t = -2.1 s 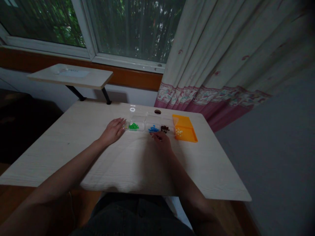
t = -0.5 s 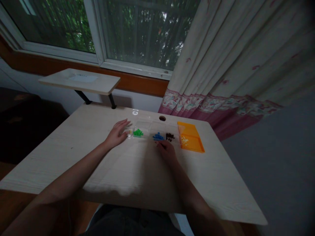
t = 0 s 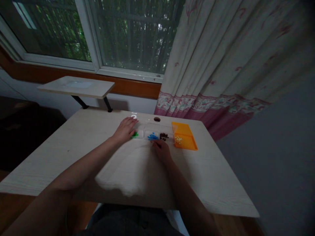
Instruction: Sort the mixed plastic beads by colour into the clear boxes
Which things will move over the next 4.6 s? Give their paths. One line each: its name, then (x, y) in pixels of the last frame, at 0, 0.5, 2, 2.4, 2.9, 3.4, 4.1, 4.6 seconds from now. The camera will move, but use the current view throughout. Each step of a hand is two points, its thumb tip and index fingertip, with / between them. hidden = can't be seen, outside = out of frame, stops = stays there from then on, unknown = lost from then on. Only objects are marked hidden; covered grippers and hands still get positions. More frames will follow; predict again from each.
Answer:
dark tweezers: (157, 144) (157, 144) (157, 145) (157, 145) (155, 145) (158, 147) (179, 128) hidden
left hand: (135, 130)/(139, 121) (140, 137)/(141, 120) (140, 146)/(140, 135) (148, 134)/(149, 122) (152, 127)/(157, 122) (152, 142)/(157, 135) (155, 146)/(158, 137) (154, 146)/(158, 137)
right hand: (153, 142)/(151, 143) (153, 142)/(151, 143) (153, 143)/(151, 143) (152, 143)/(149, 144) (151, 143)/(148, 144) (153, 144)/(152, 148) (176, 126)/(174, 123) (172, 133)/(171, 131)

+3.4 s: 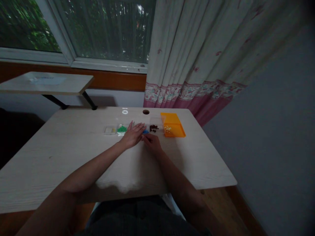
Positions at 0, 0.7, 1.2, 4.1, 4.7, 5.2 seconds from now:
clear box of brown beads: (156, 128) (156, 128) (156, 128) (156, 128) (155, 128) (159, 122)
dark tweezers: (148, 139) (166, 118) hidden hidden hidden hidden
right hand: (143, 137)/(142, 141) (163, 116)/(162, 114) (161, 124)/(160, 122) unknown

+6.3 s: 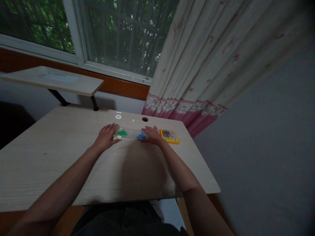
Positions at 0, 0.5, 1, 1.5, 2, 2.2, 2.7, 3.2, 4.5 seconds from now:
small clear box for yellow beads: (114, 134) (116, 135) (120, 135) (118, 137) (118, 136) (120, 138) (122, 137) (162, 127) (175, 129)
clear box for green beads: (125, 134) (125, 134) (125, 134) (132, 136) (138, 141) (162, 129) (172, 132) stops
clear box of blue beads: (141, 136) (162, 130) (171, 133) stops
green beads: (123, 134) (123, 134) (123, 134) (129, 136) (135, 141) (161, 129) (170, 132) stops
left hand: (120, 139)/(118, 125) (121, 138)/(121, 127) (124, 140)/(123, 127) (119, 142)/(120, 127) (119, 140)/(120, 128) (120, 142)/(122, 129) (122, 142)/(123, 130) (163, 133)/(165, 120) (122, 156)/(120, 141)
right hand: (141, 142)/(141, 130) (163, 135)/(164, 123) (173, 137)/(171, 127) (140, 143)/(137, 129) (140, 146)/(137, 134) (164, 134)/(164, 122) (173, 136)/(174, 124) (182, 135)/(179, 131) (137, 158)/(140, 144)

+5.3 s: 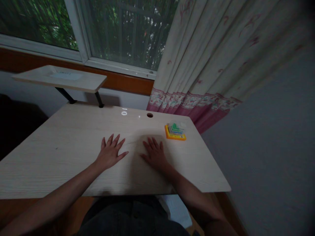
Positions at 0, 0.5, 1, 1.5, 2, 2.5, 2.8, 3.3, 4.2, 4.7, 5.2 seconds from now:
small clear box for yellow beads: (181, 125) (181, 125) (181, 125) (181, 125) (181, 125) (181, 125) (184, 125) (138, 135) (118, 143) (110, 136) (97, 125)
yellow beads: hidden hidden hidden hidden hidden hidden hidden hidden hidden (114, 141) (96, 128)

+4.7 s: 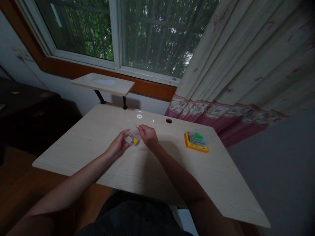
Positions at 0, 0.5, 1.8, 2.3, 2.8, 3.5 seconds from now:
small clear box for yellow beads: (133, 136) (122, 124) (117, 122) (130, 116) (128, 113) (127, 114)
clear box for green beads: (198, 137) (198, 137) (198, 137) (198, 137) (199, 137) (150, 130)
green beads: (198, 136) (198, 136) (198, 136) (198, 136) (198, 136) (150, 130)
yellow beads: (135, 141) (119, 127) (123, 131) stops
right hand: (138, 127)/(136, 129) (130, 126)/(127, 123) (129, 137)/(129, 125) (180, 148)/(178, 140) (201, 142)/(203, 130) (150, 134)/(150, 124)

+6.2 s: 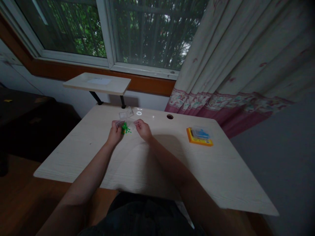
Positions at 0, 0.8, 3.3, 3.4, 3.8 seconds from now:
clear box for green beads: (127, 125) (128, 125) hidden (115, 115) (117, 113)
clear box of blue beads: (201, 134) (201, 134) (201, 134) (200, 133) (194, 129)

